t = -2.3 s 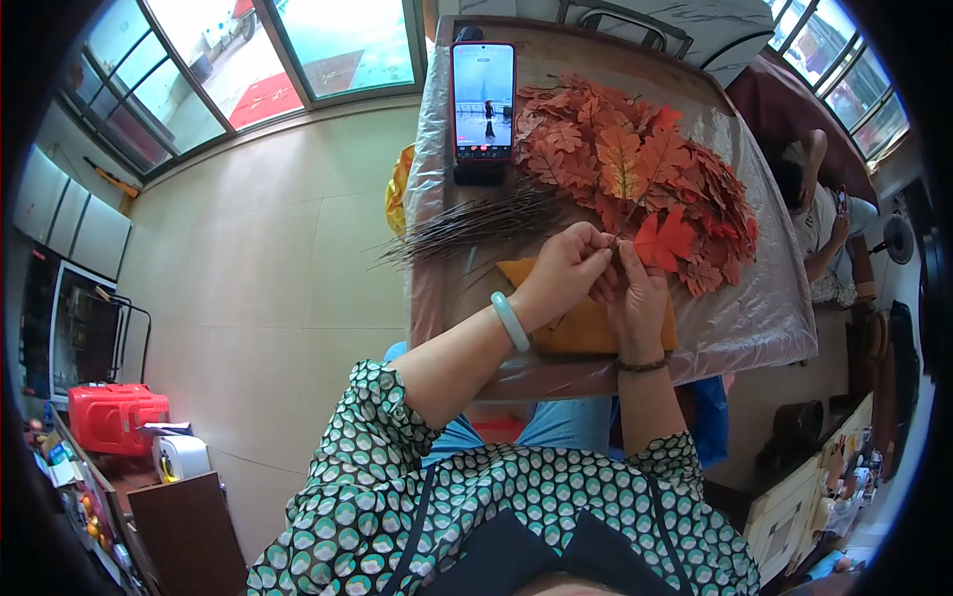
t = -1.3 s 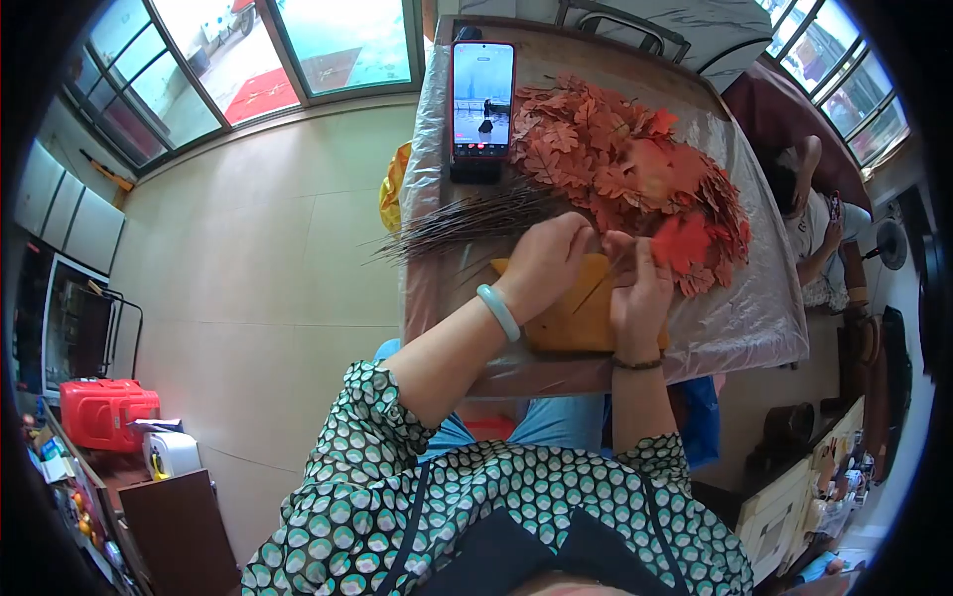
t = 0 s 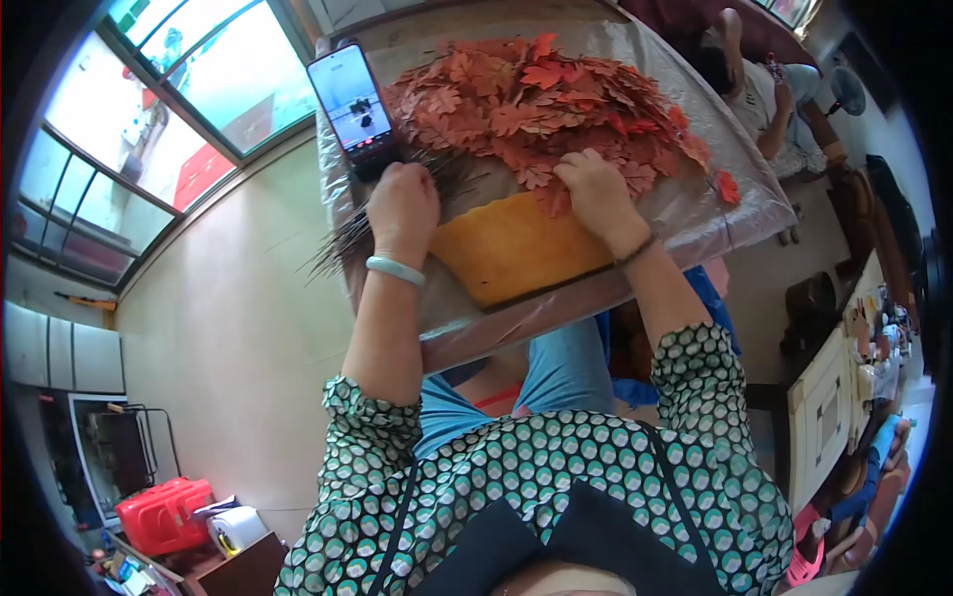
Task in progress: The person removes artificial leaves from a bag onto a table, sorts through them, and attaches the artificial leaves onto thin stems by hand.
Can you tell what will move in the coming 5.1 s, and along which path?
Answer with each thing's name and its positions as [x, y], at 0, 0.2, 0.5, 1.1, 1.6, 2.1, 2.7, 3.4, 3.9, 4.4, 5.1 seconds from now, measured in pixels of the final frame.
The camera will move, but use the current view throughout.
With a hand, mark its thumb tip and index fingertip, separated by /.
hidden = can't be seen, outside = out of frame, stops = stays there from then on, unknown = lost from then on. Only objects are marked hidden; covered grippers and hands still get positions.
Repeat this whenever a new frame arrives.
artificial autumn leaf sprig: hidden hidden hidden [476, 139] [524, 112] [526, 119] [519, 120] [529, 118] [529, 117] [533, 117] [521, 124]
left hand: [426, 178]/[422, 181] [436, 206]/[434, 203] [432, 192]/[433, 191] [463, 161]/[469, 149] [482, 171]/[491, 173] [491, 166]/[498, 176] [490, 164]/[499, 175] [496, 166]/[502, 177] [494, 165]/[503, 178] [494, 163]/[503, 176] [496, 164]/[505, 170]
right hand: [565, 182]/[563, 179] [572, 177]/[568, 176] [573, 169]/[566, 158] [600, 171]/[597, 166] [532, 111]/[529, 110] [526, 125]/[519, 124] [523, 128]/[513, 128] [532, 123]/[521, 123] [534, 122]/[522, 123] [537, 120]/[526, 121] [526, 131]/[514, 136]

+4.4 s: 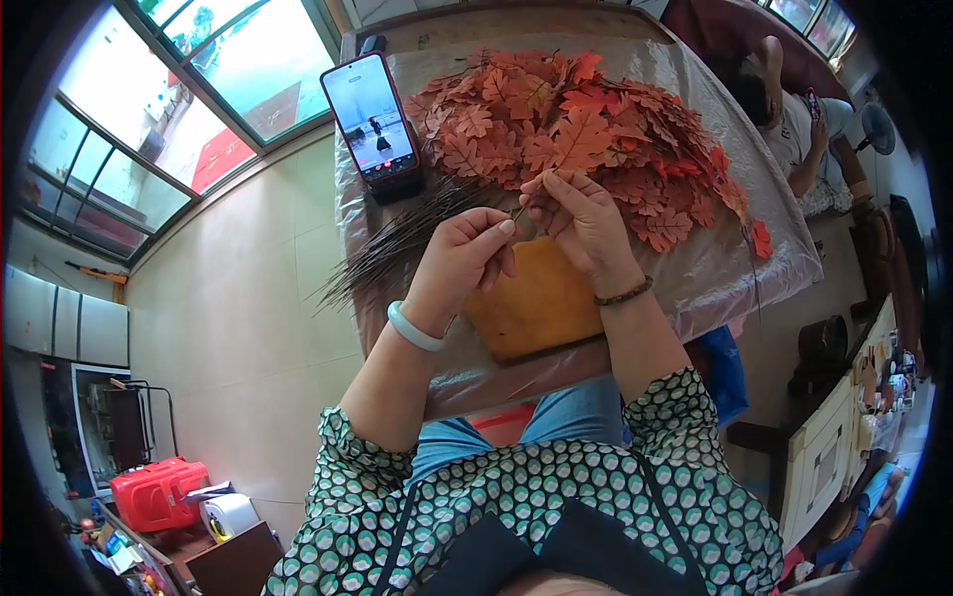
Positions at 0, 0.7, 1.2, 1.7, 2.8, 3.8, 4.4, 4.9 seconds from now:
artificial autumn leaf sprig: [554, 173] [540, 179] [539, 182] [536, 183] [520, 139] [534, 149] [572, 179] [569, 192]
left hand: [508, 220]/[517, 233] [510, 222]/[519, 227] [509, 223]/[519, 227] [508, 223]/[519, 226] [489, 212]/[505, 204] [483, 209]/[491, 206] [519, 242]/[528, 239] [523, 246]/[529, 246]
right hand: [557, 176]/[546, 176] [545, 188]/[532, 191] [547, 185]/[532, 191] [546, 188]/[531, 192] [581, 178]/[586, 161] [534, 226]/[527, 225] [543, 204]/[526, 206] [536, 222]/[531, 222]

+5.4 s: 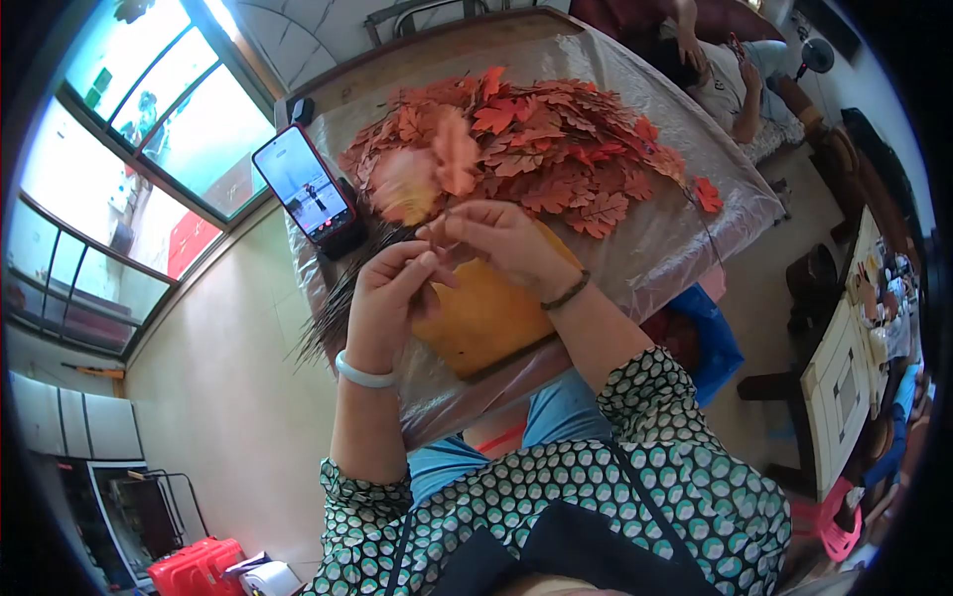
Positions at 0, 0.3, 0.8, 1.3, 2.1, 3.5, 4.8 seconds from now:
artificial autumn leaf sprig: [432, 186] [442, 183] [419, 172] [436, 174] [421, 187] [431, 185] [432, 186]
left hand: [428, 253]/[440, 254] [437, 247]/[453, 240] [435, 244]/[448, 238] [442, 252]/[457, 253] [420, 244]/[430, 238] [439, 246]/[449, 246] [437, 250]/[445, 248]
right hand: [455, 221]/[445, 223] [479, 210]/[476, 210] [501, 68]/[525, 64] [541, 73]/[544, 64] [470, 255]/[452, 252] [455, 228]/[448, 231] [449, 234]/[445, 243]

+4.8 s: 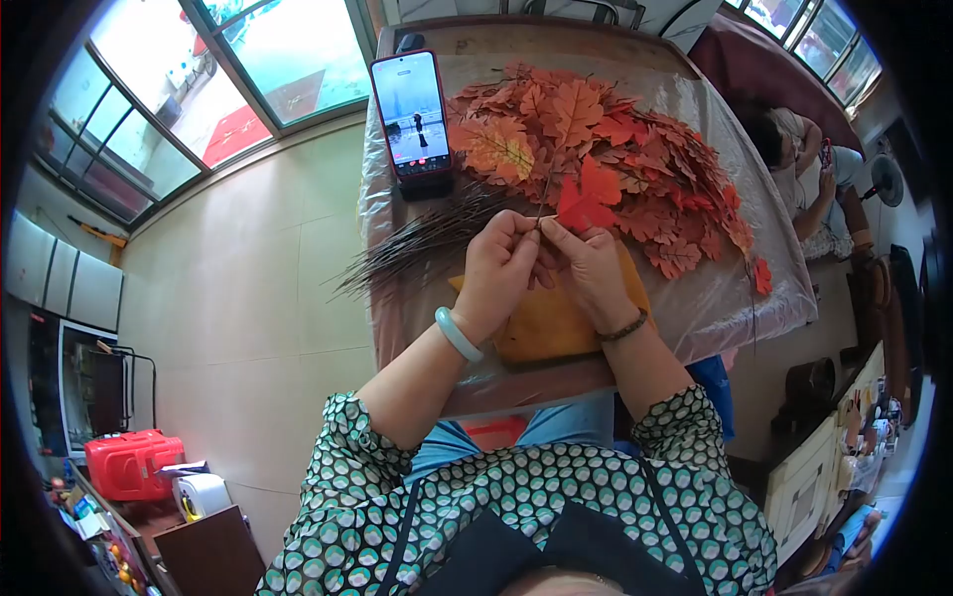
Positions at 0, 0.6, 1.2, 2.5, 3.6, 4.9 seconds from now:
artificial autumn leaf sprig: [548, 170] [566, 154] [756, 234] [767, 249] stops
artificial autumn leaf sprig: hidden hidden hidden hidden [576, 159] [543, 179]
left hand: [535, 232]/[542, 233] [545, 222]/[554, 225] [471, 238]/[467, 227] [467, 225]/[465, 223] [500, 208]/[513, 208] [505, 208]/[513, 210]
right hand: [552, 221]/[544, 228] [562, 211]/[553, 208] [754, 259]/[757, 266] [715, 209]/[719, 208] [549, 174]/[544, 173] [523, 194]/[515, 204]

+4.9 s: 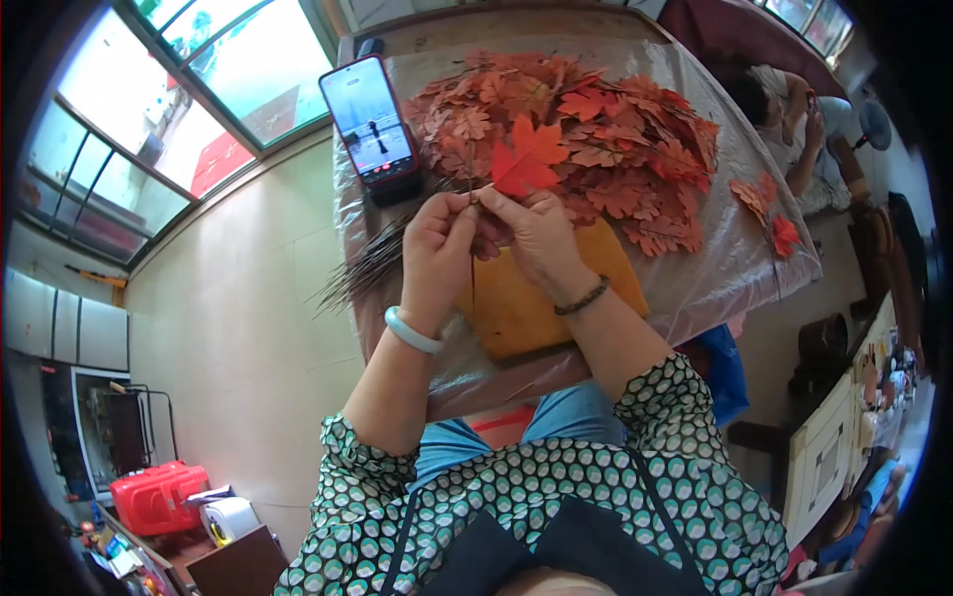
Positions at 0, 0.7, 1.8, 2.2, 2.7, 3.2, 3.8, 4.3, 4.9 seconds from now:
artificial autumn leaf sprig: [509, 170] [470, 144] [461, 148] [422, 146] [552, 194] [548, 202] [532, 194] [581, 249] [577, 231]
left hand: [473, 208]/[482, 208] [432, 192]/[443, 189] [426, 190]/[444, 187] [404, 185]/[423, 177] [489, 219]/[500, 224] [493, 221]/[503, 230] [487, 212]/[498, 223] [526, 254]/[528, 271] [526, 254]/[530, 258]
right hand: [489, 189]/[481, 201] [557, 163]/[563, 161] [491, 223]/[480, 206] [514, 194]/[511, 186] [541, 165]/[528, 169] [532, 172]/[524, 178] [523, 174]/[509, 172] [607, 80]/[603, 78] [559, 78]/[556, 79]

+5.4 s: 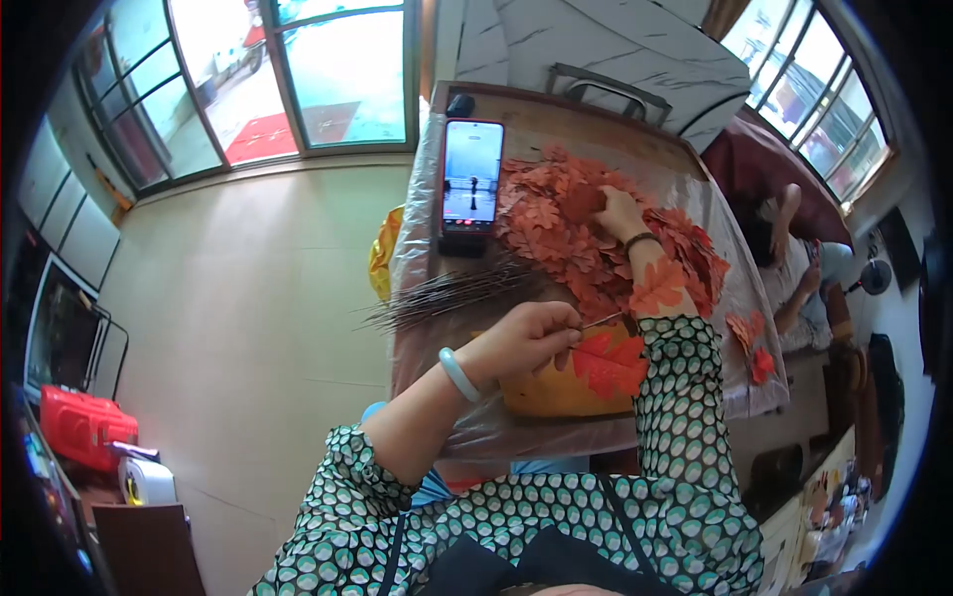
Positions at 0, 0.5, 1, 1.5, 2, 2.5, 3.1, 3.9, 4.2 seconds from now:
artificial autumn leaf sprig: [619, 331] [620, 315] [593, 273] [588, 311] [588, 287] [579, 296] [624, 292] [477, 214] [441, 197]
left hand: [578, 336]/[577, 340] [568, 320]/[575, 315] [539, 289]/[535, 286] [539, 307]/[537, 302] [538, 303]/[540, 298] [533, 309]/[536, 305] [566, 332]/[571, 320] [426, 255]/[426, 250] [426, 265]/[427, 256]
right hand: [592, 208]/[593, 190] [627, 224]/[622, 212] [580, 293]/[569, 282] [576, 298]/[565, 292] [563, 277]/[544, 277] [553, 288]/[538, 283] [534, 312]/[518, 306] [393, 241]/[384, 238] [409, 222]/[400, 216]

